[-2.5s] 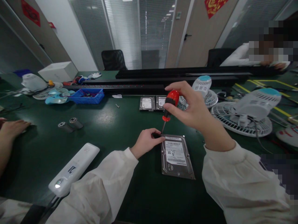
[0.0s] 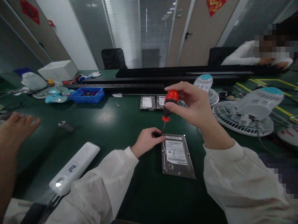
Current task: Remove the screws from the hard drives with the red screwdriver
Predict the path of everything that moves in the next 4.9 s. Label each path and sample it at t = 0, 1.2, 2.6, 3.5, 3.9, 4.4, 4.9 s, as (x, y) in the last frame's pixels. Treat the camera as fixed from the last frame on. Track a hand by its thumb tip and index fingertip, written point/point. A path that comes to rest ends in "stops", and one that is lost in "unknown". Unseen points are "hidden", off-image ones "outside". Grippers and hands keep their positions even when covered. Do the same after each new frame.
right hand: (165, 105)/(163, 90) (163, 107)/(163, 90) (165, 106)/(163, 91) (166, 102)/(166, 88) (167, 101)/(161, 88) (165, 102)/(163, 89) (175, 96)/(162, 87)

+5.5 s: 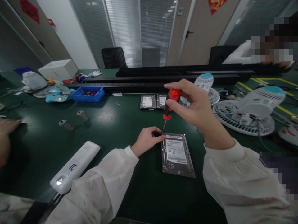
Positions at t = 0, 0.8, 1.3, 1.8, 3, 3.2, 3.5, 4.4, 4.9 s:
right hand: (167, 101)/(162, 86) (167, 102)/(163, 87) (166, 104)/(163, 92) (167, 100)/(163, 91) (166, 102)/(162, 88) (173, 96)/(164, 84) (171, 98)/(163, 90) (170, 102)/(161, 79) (168, 101)/(162, 86)

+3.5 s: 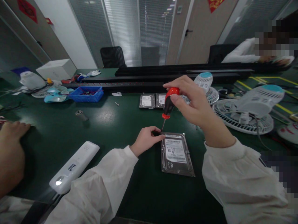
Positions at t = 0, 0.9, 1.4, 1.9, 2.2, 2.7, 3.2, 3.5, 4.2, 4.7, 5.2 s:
right hand: (170, 97)/(162, 89) (169, 101)/(160, 78) (167, 100)/(161, 85) (167, 99)/(162, 89) (166, 99)/(161, 85) (168, 99)/(161, 86) (172, 97)/(160, 82) (170, 98)/(161, 84) (169, 96)/(171, 91) (170, 97)/(166, 87) (171, 96)/(164, 87)

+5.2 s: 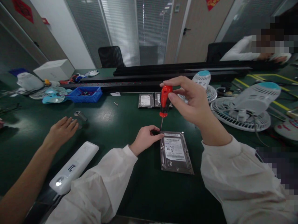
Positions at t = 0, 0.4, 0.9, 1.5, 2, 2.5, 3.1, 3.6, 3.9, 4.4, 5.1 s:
right hand: (169, 95)/(162, 86) (170, 95)/(168, 88) (166, 97)/(172, 91) (162, 102)/(164, 89) (166, 100)/(160, 87) (166, 99)/(166, 88) (166, 98)/(161, 89) (168, 97)/(164, 89) (162, 101)/(165, 88) (162, 100)/(162, 88) (165, 100)/(161, 89)

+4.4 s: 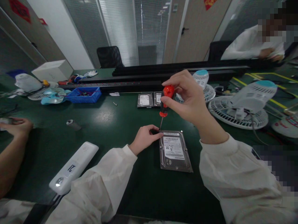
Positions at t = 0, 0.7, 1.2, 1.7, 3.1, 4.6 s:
red and black screwdriver: (165, 107) (163, 108) (163, 107) (165, 107) (165, 105) (214, 166)
right hand: (161, 99)/(160, 88) (163, 99)/(159, 88) (166, 96)/(159, 87) (164, 96)/(164, 89) (161, 101)/(163, 83) (210, 178)/(206, 168)

